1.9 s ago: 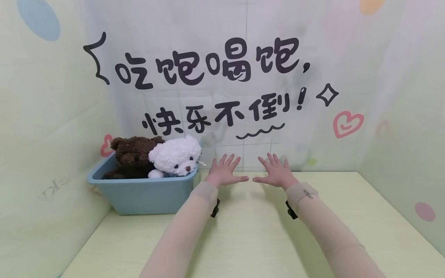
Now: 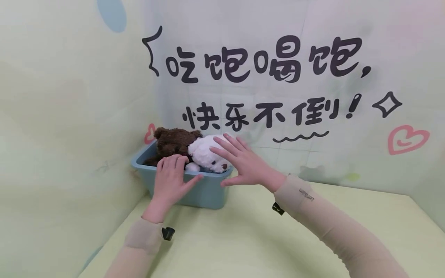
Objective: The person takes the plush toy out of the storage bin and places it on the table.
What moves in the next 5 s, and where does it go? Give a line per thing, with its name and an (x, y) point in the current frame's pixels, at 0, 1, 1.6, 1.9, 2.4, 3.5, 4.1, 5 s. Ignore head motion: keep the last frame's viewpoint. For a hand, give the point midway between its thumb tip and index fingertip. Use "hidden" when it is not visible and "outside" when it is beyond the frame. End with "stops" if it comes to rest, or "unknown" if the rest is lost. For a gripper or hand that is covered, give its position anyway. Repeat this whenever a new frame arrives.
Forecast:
white teddy bear in blue hoodie: (209, 158) (206, 154) (209, 152) (209, 150) (212, 145) (213, 121) (220, 108) (263, 111)
right hand: (211, 167) (200, 152) (202, 142) (203, 139) (203, 128) (205, 96) (216, 80) (260, 84)

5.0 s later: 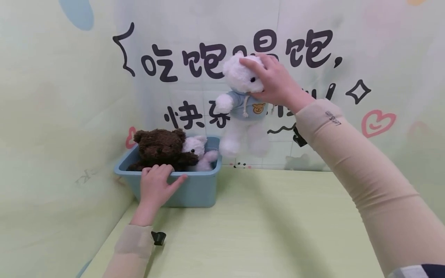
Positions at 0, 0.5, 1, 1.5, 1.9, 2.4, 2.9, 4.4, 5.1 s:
white teddy bear in blue hoodie: (246, 105) (272, 110) (292, 120) (306, 128) (313, 138) (312, 148) (312, 154) (308, 165) (309, 166)
right hand: (240, 78) (266, 84) (284, 95) (296, 104) (301, 115) (299, 126) (299, 134) (293, 147) (297, 145)

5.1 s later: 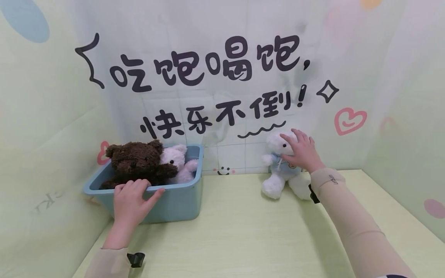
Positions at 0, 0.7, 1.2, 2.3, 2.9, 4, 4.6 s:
right hand: (275, 145) (245, 131) (206, 129) (138, 147) (117, 164) (123, 161) (120, 158)

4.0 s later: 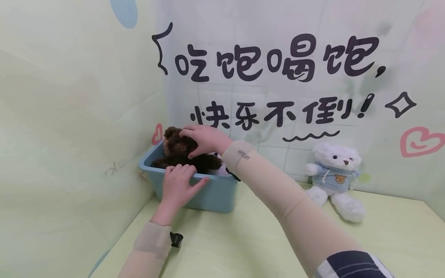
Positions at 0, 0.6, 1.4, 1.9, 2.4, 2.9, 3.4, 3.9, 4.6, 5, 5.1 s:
dark brown teddy bear: (186, 152) (184, 152) (184, 151) (184, 150) (188, 149) (190, 141) (195, 126) (201, 110) (222, 98) (236, 99) (241, 99)
right hand: (178, 146) (175, 143) (174, 143) (175, 140) (177, 134) (178, 121) (183, 101) (191, 83) (215, 72) (229, 73) (235, 72)

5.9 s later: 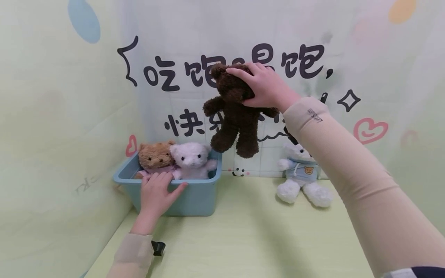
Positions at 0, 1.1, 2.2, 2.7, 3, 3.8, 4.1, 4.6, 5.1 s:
dark brown teddy bear: (238, 110) (252, 137) (251, 160) (251, 166) (251, 168) (249, 166) (249, 167) (250, 168) (246, 167)
right hand: (229, 88) (240, 116) (243, 141) (244, 149) (244, 152) (244, 149) (245, 149) (244, 149) (235, 137)

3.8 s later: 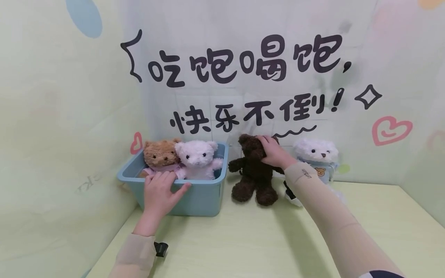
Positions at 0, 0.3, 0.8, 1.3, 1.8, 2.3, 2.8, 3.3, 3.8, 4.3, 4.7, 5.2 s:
dark brown teddy bear: (255, 168) (255, 169) (257, 171) (245, 175) stops
small pinkish-white plush toy: (197, 161) (197, 161) (197, 161) (197, 161) (197, 161) (197, 161) (197, 161) (197, 161) (193, 169) (191, 171) (189, 172) (189, 168)
blue plastic storage bin: (175, 190) (174, 190) (174, 191) (174, 192) (172, 191) (172, 194) (168, 200) stops
left hand: (176, 184) (176, 185) (176, 185) (176, 186) (177, 188) (176, 192) (171, 198) stops
right hand: (251, 148) (252, 148) (252, 148) (242, 136) (218, 129) (206, 130) (187, 136) (173, 137) (181, 152) (187, 159) (182, 162) (180, 153)

